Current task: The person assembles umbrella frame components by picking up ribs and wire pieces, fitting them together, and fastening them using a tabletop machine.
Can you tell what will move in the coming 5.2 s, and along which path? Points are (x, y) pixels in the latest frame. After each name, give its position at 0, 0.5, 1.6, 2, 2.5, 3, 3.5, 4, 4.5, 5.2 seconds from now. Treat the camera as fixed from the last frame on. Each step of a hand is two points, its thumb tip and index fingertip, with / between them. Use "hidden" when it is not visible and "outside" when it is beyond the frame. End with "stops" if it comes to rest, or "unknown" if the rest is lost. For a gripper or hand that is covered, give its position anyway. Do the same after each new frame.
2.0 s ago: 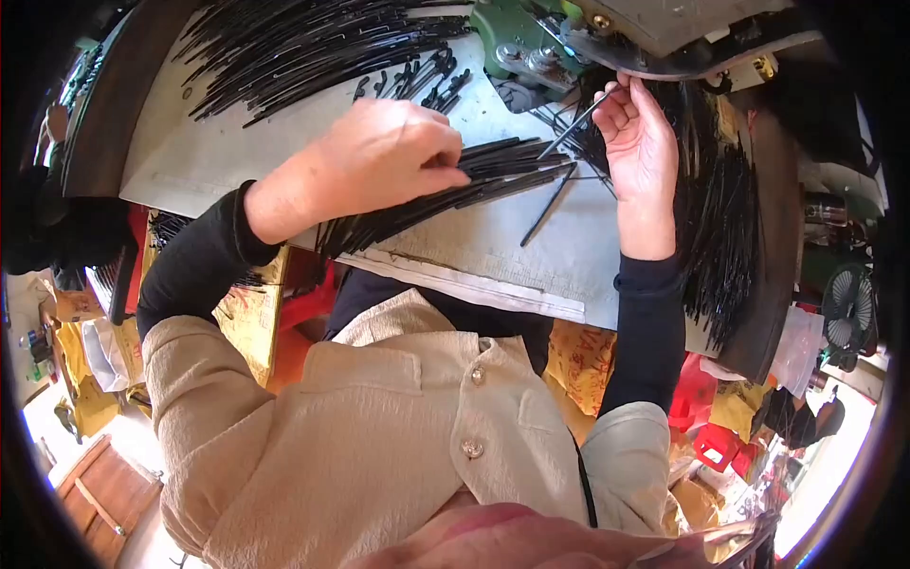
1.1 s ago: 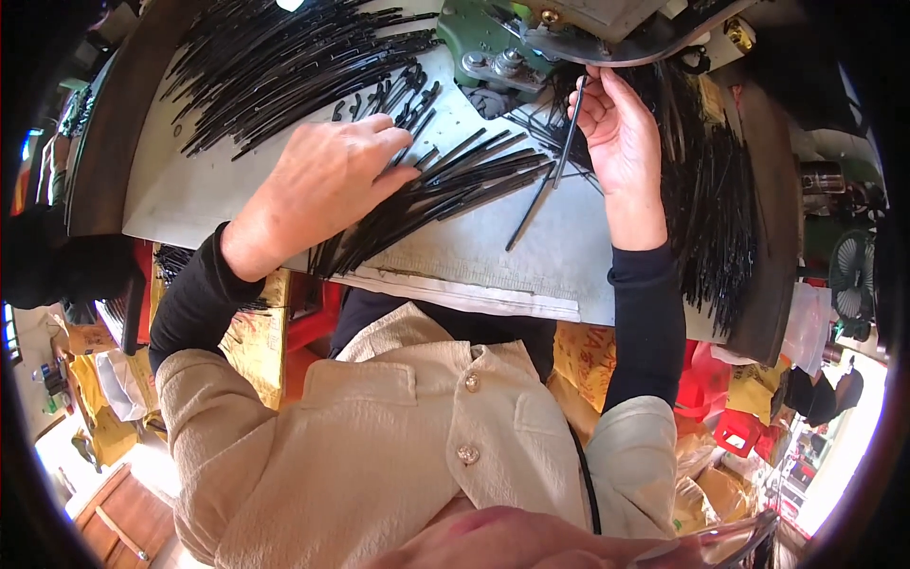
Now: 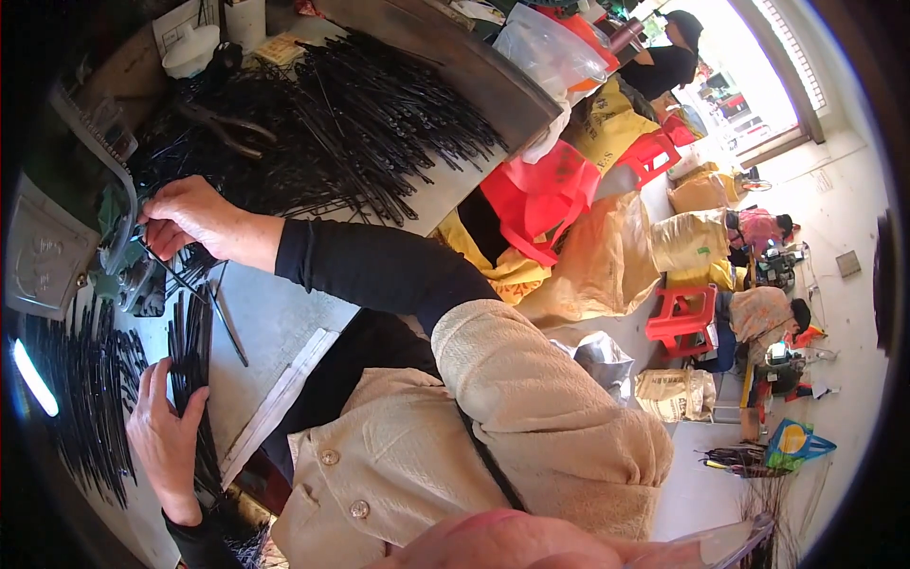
short black channel strut: (176, 275) (176, 272) (175, 280) (178, 278) (192, 272) (207, 266) (209, 249) (183, 279) (174, 282) (178, 285)
long black umbrella rib: hidden hidden hidden hidden hidden hidden hidden (119, 408) (118, 404) (139, 388)
left hand: (194, 392)/(161, 364) (195, 392)/(169, 366) (199, 397)/(176, 368) (200, 397)/(178, 367) (202, 393)/(181, 364) (199, 399)/(177, 379) (113, 372)/(103, 366) (99, 366)/(93, 363) (93, 361)/(82, 345) (105, 315)/(100, 292)
right hand: (149, 209)/(147, 225) (150, 211)/(149, 228) (147, 218)/(146, 235) (149, 216)/(147, 233) (150, 220)/(146, 233) (164, 209)/(157, 220) (168, 199)/(160, 208) (145, 218)/(144, 231) (142, 224)/(141, 236) (143, 228)/(141, 240)

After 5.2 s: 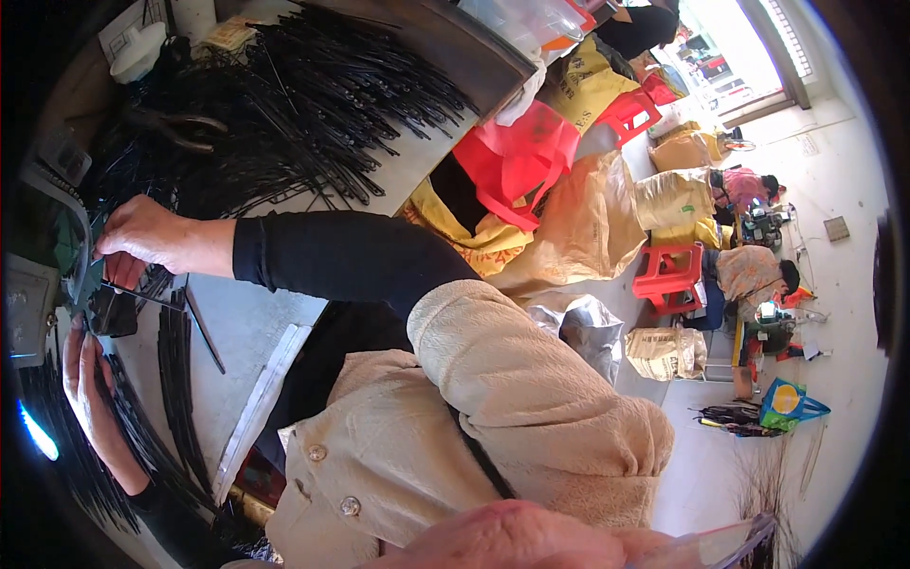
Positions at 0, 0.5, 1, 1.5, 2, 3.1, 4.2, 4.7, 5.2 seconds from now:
short black channel strut: (145, 299) (144, 303) (148, 297) (152, 300) (152, 297) (149, 298) (177, 334) (174, 331) (171, 326)
long black umbrella rib: (128, 410) (129, 413) (131, 414) (131, 411) (128, 413) (129, 417) (150, 431) stops
left hand: (84, 342)/(77, 320) (80, 346)/(76, 324) (83, 342)/(78, 318) (84, 342)/(79, 316) (81, 343)/(78, 318) (81, 344)/(76, 319) (97, 341)/(97, 310) (95, 336)/(94, 307) (93, 329)/(92, 300)
right hand: (103, 248)/(103, 260) (102, 251)/(103, 263) (103, 264)/(105, 276) (105, 284)/(112, 288) (103, 278)/(110, 288) (101, 283)/(108, 293) (120, 336)/(125, 341) (117, 333)/(123, 338) (116, 326)/(120, 332)

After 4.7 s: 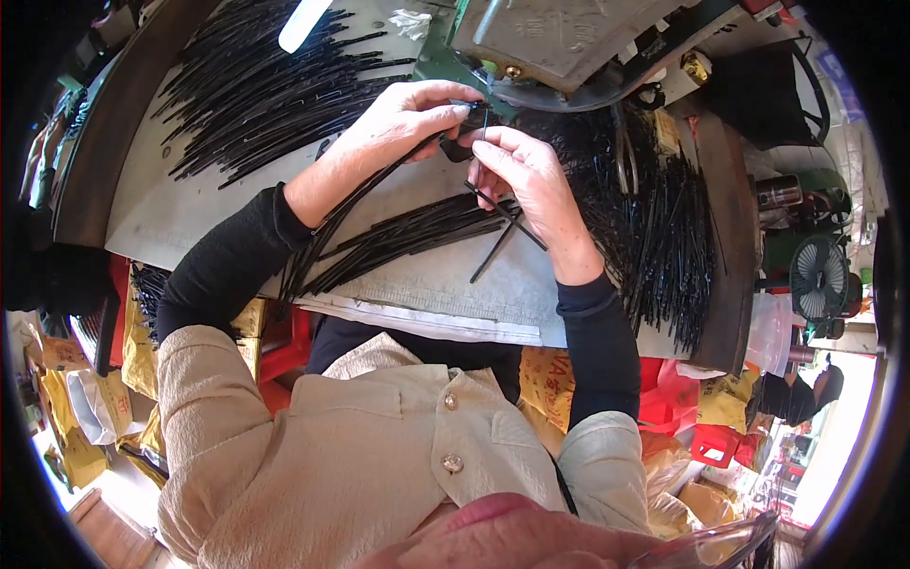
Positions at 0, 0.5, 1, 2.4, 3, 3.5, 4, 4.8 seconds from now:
short black channel strut: (508, 216) (505, 210) (509, 205) (511, 208) (483, 188) (406, 168) hidden hidden
long black umbrella rib: (361, 189) (359, 187) (360, 182) (360, 181) (356, 171) (362, 174) (377, 176) (382, 165)
left hand: (463, 111)/(477, 102) (467, 107)/(479, 96) (468, 101)/(481, 93) (470, 100)/(481, 92) (443, 88)/(434, 108) (420, 84)/(423, 87) (432, 93)/(434, 108) (430, 116)/(430, 121)
right hand: (481, 145)/(463, 147) (482, 140)/(465, 142) (481, 137)/(463, 138) (483, 136)/(464, 137) (477, 135)/(463, 149) (426, 176)/(417, 188) (422, 179)/(407, 182) (457, 156)/(453, 165)

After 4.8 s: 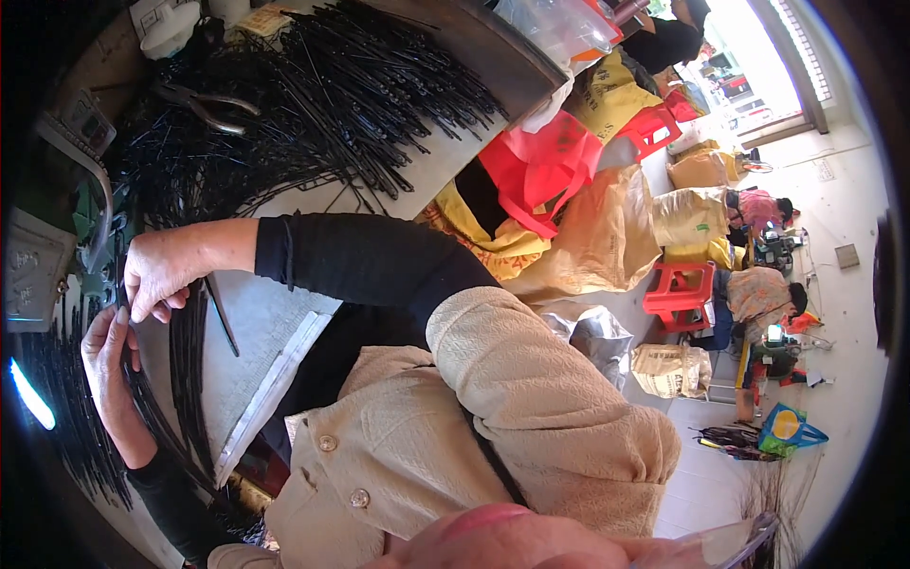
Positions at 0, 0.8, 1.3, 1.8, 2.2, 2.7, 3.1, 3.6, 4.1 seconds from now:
short black channel strut: hidden hidden hidden (131, 234) (125, 232) (130, 229) (134, 221) (200, 264) (219, 282)
long black umbrella rib: (138, 381) (132, 368) (129, 375) (107, 302) (103, 287) (106, 285) (109, 280) (132, 287) (174, 287)
left hand: (118, 312)/(125, 307) (119, 319)/(129, 332) (116, 318)/(128, 337) (93, 315)/(116, 319) (95, 300)/(113, 307) (94, 301)/(113, 301) (97, 297)/(113, 300) (118, 315)/(135, 314) (106, 345)/(116, 349)
right hand: (139, 324)/(151, 321) (121, 277)/(124, 290) (111, 278)/(116, 294) (130, 222)/(125, 235) (130, 211)/(125, 220) (130, 210)/(127, 218) (136, 194)/(132, 208) (135, 260)/(133, 247) (153, 292)/(151, 284)

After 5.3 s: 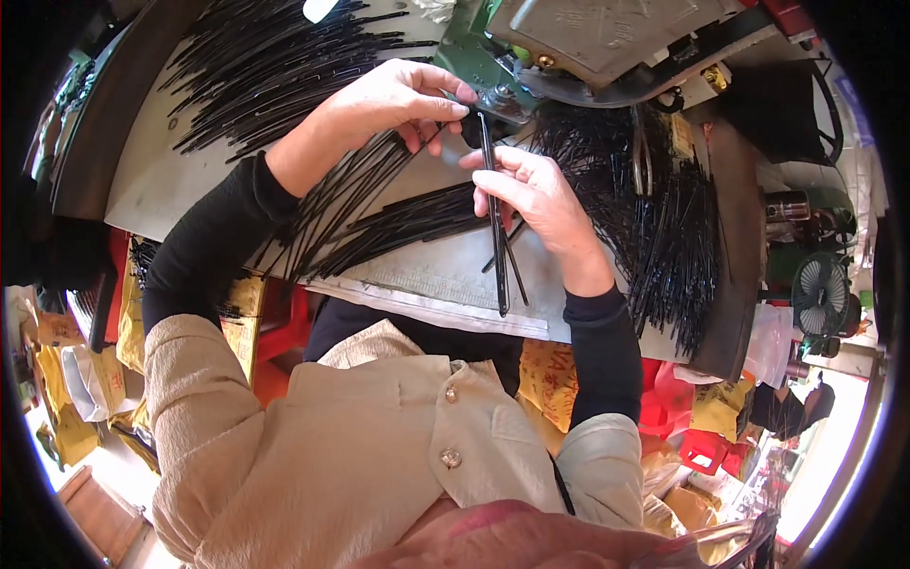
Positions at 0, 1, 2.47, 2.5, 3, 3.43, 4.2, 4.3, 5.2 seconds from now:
short black channel strut: (512, 259) (503, 239) (518, 224) (516, 224) (507, 215) (505, 218) (616, 242) (655, 248) hidden
long black umbrella rib: (495, 213) (494, 195) (506, 185) (505, 185) (488, 181) (486, 181) (603, 203) (643, 203) hidden
thin black rib rod: (381, 192) (406, 179) (432, 182) (432, 186) (432, 179) (426, 179) hidden hidden hidden
left hand: (463, 108)/(472, 106) (494, 92)/(497, 88) (502, 90)/(501, 103) (503, 91)/(501, 104) (500, 92)/(488, 119) (501, 88)/(488, 116) (494, 113)/(480, 122) (494, 148)/(483, 153) (483, 227)/(486, 220)
right hand: (482, 176)/(466, 172) (495, 139)/(477, 141) (510, 117)/(501, 123) (509, 116)/(500, 123) (506, 110)/(501, 117) (508, 106)/(501, 116) (589, 163)/(567, 163) (632, 179)/(616, 177) (566, 196)/(573, 191)

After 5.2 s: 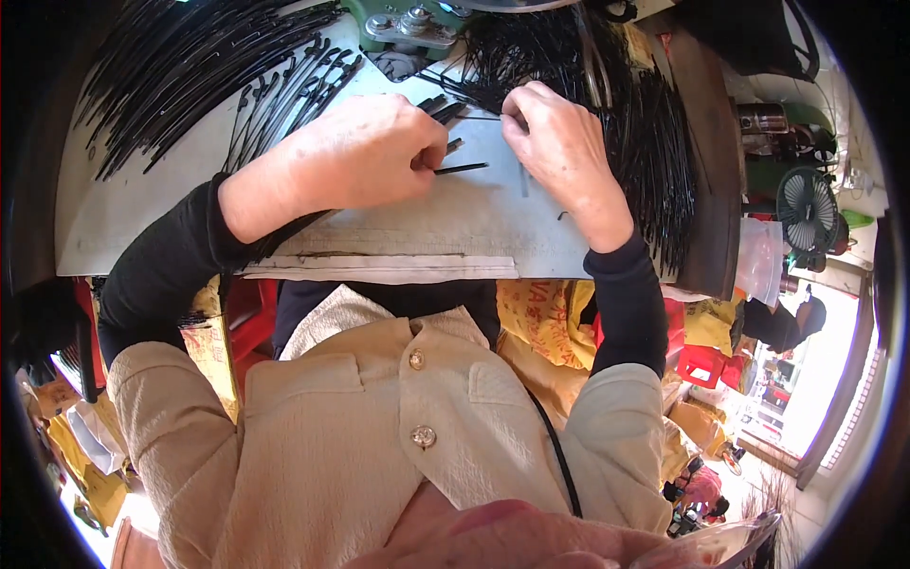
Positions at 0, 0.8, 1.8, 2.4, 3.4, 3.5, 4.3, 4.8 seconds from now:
short black channel strut: (429, 105) (398, 101) (394, 95) (395, 95) (388, 96) (387, 97) (380, 60) (363, 88)
thin hooked wire: hidden (509, 112) (529, 115) (531, 102) (516, 114) (494, 96) (448, 69) (422, 78)
left hand: (418, 169)/(421, 161) (397, 108)/(393, 100) (390, 100)/(390, 95) (392, 103)/(390, 99) (395, 95)/(394, 96) (400, 95)/(399, 98) (386, 54)/(401, 57) (394, 48)/(392, 66)
right hand: (512, 119)/(520, 113) (518, 114)/(520, 104) (529, 97)/(526, 98) (545, 84)/(533, 89) (523, 121)/(530, 119) (504, 112)/(508, 108) (449, 79)/(448, 79) (424, 87)/(424, 87)

